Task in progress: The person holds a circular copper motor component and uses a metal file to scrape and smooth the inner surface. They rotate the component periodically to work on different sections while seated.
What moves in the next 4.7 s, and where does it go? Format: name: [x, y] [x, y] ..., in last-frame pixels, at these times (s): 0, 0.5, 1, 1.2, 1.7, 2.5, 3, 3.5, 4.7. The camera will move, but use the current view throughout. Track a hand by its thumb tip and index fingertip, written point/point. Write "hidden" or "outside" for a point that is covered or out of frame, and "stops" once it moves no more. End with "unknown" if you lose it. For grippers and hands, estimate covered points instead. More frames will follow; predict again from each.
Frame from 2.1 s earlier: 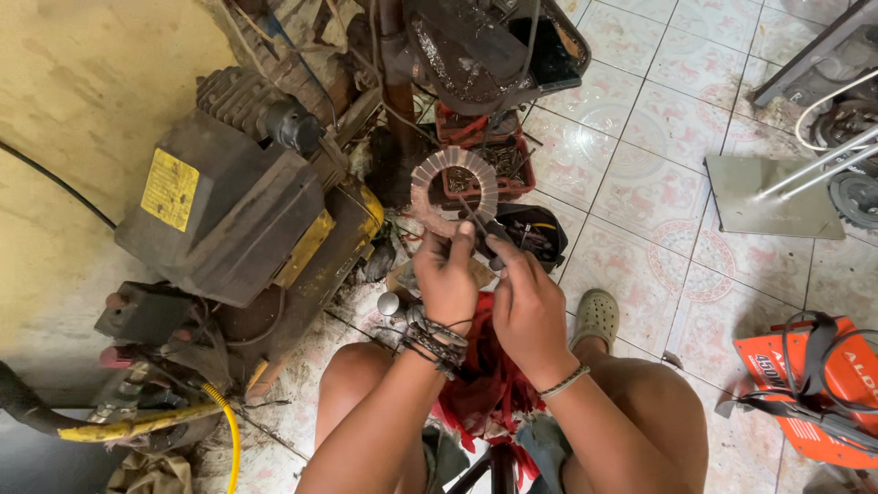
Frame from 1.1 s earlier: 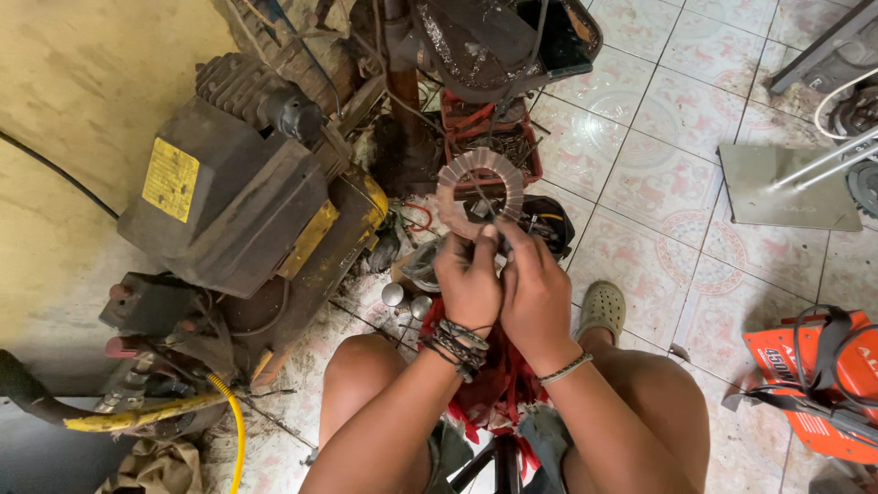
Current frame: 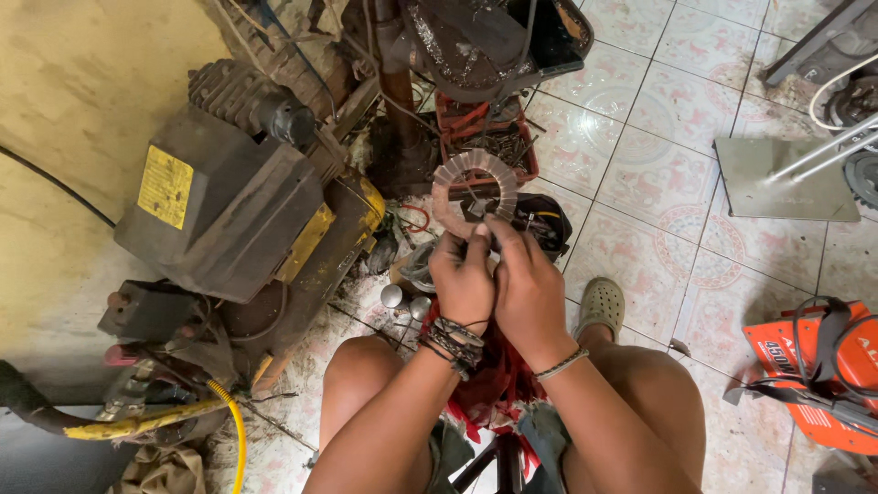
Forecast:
grooved copper-colored ring: [475, 193] [448, 185] [431, 166] [461, 172] [475, 177] [501, 191] [458, 175] [466, 180] [447, 178]
thin flat metal file: [488, 215] [482, 228] [507, 224] [516, 225] [517, 220] [587, 209] [502, 232] [501, 228] [488, 230]
left hand: [480, 227]/[484, 234] [462, 215]/[467, 219] [442, 199]/[448, 207] [465, 206]/[469, 213] [473, 213]/[477, 223] [484, 223]/[493, 241] [452, 214]/[466, 232] [467, 215]/[478, 234] [448, 214]/[462, 236]
right hand: [506, 251]/[487, 217] [504, 261]/[483, 228] [529, 255]/[509, 222] [535, 253]/[517, 222] [539, 249]/[522, 217] [580, 233]/[599, 196] [521, 258]/[502, 221] [522, 259]/[506, 222] [513, 262]/[490, 228]

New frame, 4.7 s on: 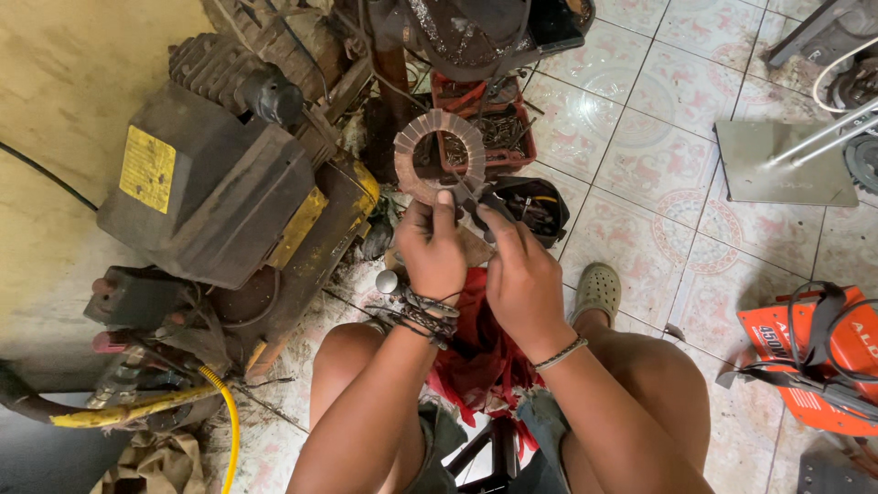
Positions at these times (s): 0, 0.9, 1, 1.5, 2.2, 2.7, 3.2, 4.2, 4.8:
grooved copper-colored ring: [439, 158] [426, 158] [401, 151] [446, 146] [477, 159] [432, 152] [440, 157] [391, 151] [414, 148]
thin flat metal file: [481, 211] [475, 212] [467, 217] [499, 207] [516, 204] [486, 216] [488, 213] [467, 219] [483, 222]
left hand: [441, 195]/[454, 218] [428, 187]/[447, 201] [406, 189]/[422, 203] [438, 189]/[448, 206] [464, 194]/[472, 210] [429, 194]/[445, 210] [441, 198]/[456, 214] [401, 186]/[418, 199] [418, 188]/[433, 198]
right hand: [507, 244]/[484, 209] [500, 246]/[477, 213] [497, 252]/[471, 221] [523, 236]/[500, 202] [533, 230]/[518, 193] [508, 244]/[486, 214] [512, 243]/[491, 213] [502, 256]/[472, 225] [514, 252]/[486, 224]

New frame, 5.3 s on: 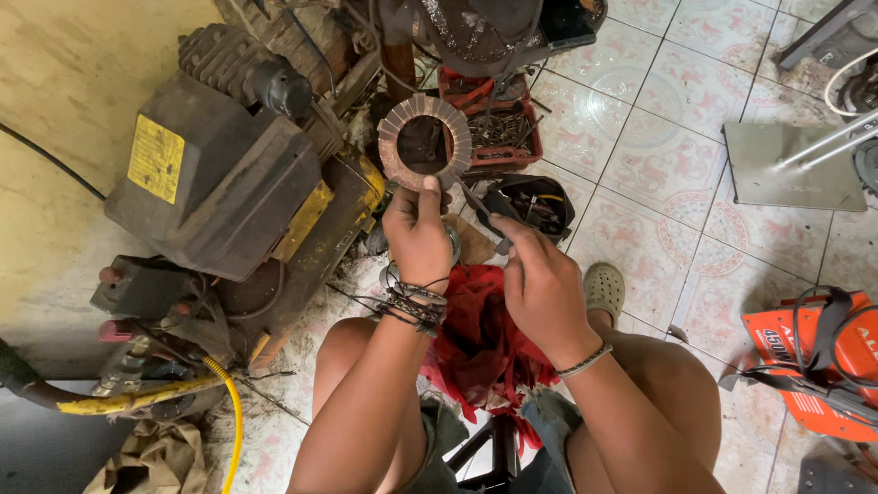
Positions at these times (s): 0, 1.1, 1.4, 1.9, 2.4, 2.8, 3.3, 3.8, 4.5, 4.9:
grooved copper-colored ring: [424, 143] [429, 151] [439, 154] [446, 149] [467, 152] [463, 153] [467, 158] [454, 167] [431, 159] [436, 162]
thin flat metal file: [488, 218] [479, 208] [478, 208] [509, 201] [519, 205] [501, 199] [502, 203] [495, 208] [482, 218] [479, 211]
left hand: [423, 184]/[439, 199] [432, 185]/[447, 208] [436, 192]/[453, 213] [444, 191]/[457, 211] [463, 194]/[475, 213] [460, 195]/[473, 213] [467, 198]/[478, 214] [480, 198]/[483, 213] [456, 199]/[464, 215] [460, 196]/[469, 212]
right hand: [521, 249]/[492, 221] [507, 241]/[481, 210] [507, 245]/[479, 211] [532, 230]/[513, 194] [537, 231]/[520, 199] [524, 230]/[505, 198] [527, 233]/[505, 204] [525, 242]/[499, 213] [515, 247]/[486, 219] [511, 244]/[483, 216]

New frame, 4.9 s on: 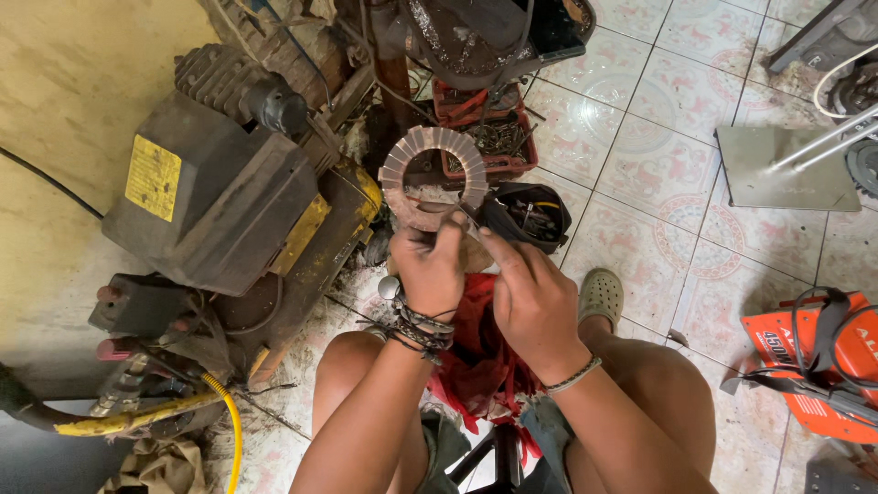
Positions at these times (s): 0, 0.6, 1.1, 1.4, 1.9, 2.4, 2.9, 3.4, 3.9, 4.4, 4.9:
grooved copper-colored ring: [434, 178] [429, 177] [427, 175] [472, 189] [471, 187] [470, 186] [462, 184] [448, 181] [435, 176] [427, 176] [425, 176]
left hand: [458, 211]/[467, 227] [454, 209]/[461, 224] [452, 209]/[459, 229] [484, 229]/[490, 252] [482, 230]/[491, 233] [485, 225]/[492, 233] [476, 223]/[486, 232] [471, 214]/[480, 218] [458, 205]/[466, 224] [453, 207]/[459, 217] [449, 208]/[458, 221]
right hand: [510, 259]/[481, 231] [508, 260]/[480, 232] [509, 261]/[479, 233] [516, 250]/[491, 218] [513, 247]/[489, 218] [513, 249]/[491, 217] [511, 249]/[489, 218] [507, 252]/[484, 219] [510, 257]/[482, 226] stops

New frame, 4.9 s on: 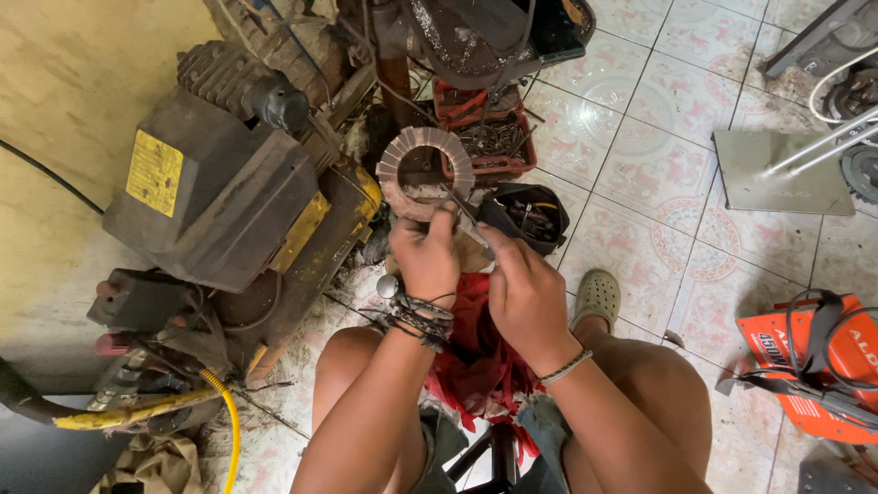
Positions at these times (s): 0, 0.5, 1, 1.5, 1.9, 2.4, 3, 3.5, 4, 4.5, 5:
grooved copper-colored ring: [425, 174] [405, 170] [428, 158] [423, 159] [424, 161] [448, 171] [461, 173] [457, 171] [453, 172] [469, 185] [419, 161]
thin flat metal file: [475, 224] [473, 228] [498, 226] [491, 229] [489, 231] [487, 220] [503, 218] [496, 222] [492, 224] [491, 224] [499, 230]
left hand: [448, 206]/[457, 219] [433, 200]/[441, 206] [444, 201]/[450, 216] [438, 199]/[447, 215] [442, 199]/[449, 217] [462, 209]/[469, 228] [474, 215]/[480, 233] [469, 213]/[477, 233] [469, 211]/[474, 237] [481, 216]/[485, 239] [436, 196]/[447, 219]
right hand: [504, 257]/[479, 228] [503, 260]/[478, 231] [526, 255]/[501, 226] [523, 257]/[497, 231] [521, 260]/[495, 232] [517, 255]/[490, 223] [531, 247]/[507, 217] [525, 253]/[499, 224] [522, 257]/[497, 227] [522, 253]/[497, 224] [531, 261]/[502, 234]

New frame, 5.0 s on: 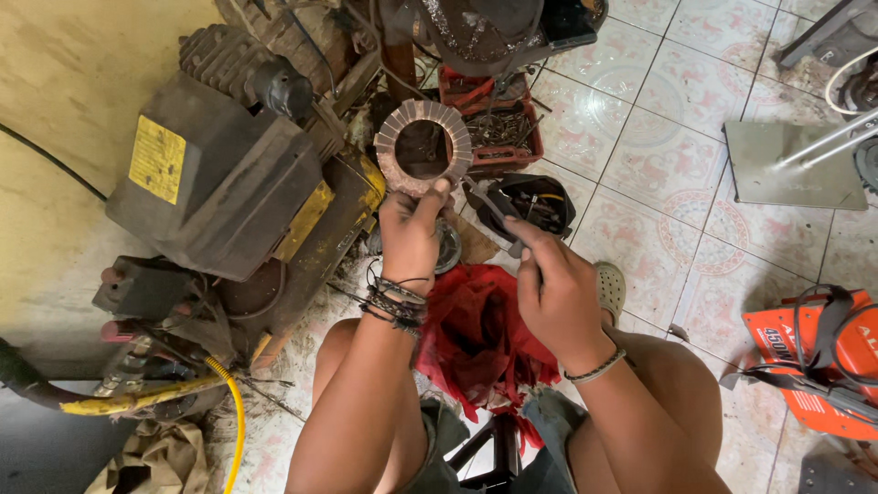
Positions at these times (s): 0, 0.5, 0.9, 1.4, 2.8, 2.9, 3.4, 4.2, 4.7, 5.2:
grooved copper-colored ring: [423, 147] [457, 153] [475, 159] [457, 154] [468, 164] [485, 174] [460, 165] [462, 157] [469, 166] [464, 160]
thin flat metal file: [503, 218] [510, 211] [510, 207] [532, 210] [500, 207] [502, 203] [501, 213] [507, 215] stops
left hand: [440, 183]/[451, 207] [465, 200]/[473, 217] [482, 204]/[490, 203] [468, 204]/[477, 210] [481, 205]/[486, 235] [498, 208]/[499, 236] [483, 200]/[490, 222] [475, 203]/[481, 222] [479, 196]/[489, 212] [477, 209]/[486, 221]
right hand: [536, 250]/[507, 222] [538, 239]/[513, 210] [543, 237]/[515, 212] [553, 236]/[532, 204] [523, 237]/[503, 209] [524, 234]/[502, 204] [529, 247]/[508, 220] [531, 240]/[510, 206] stops

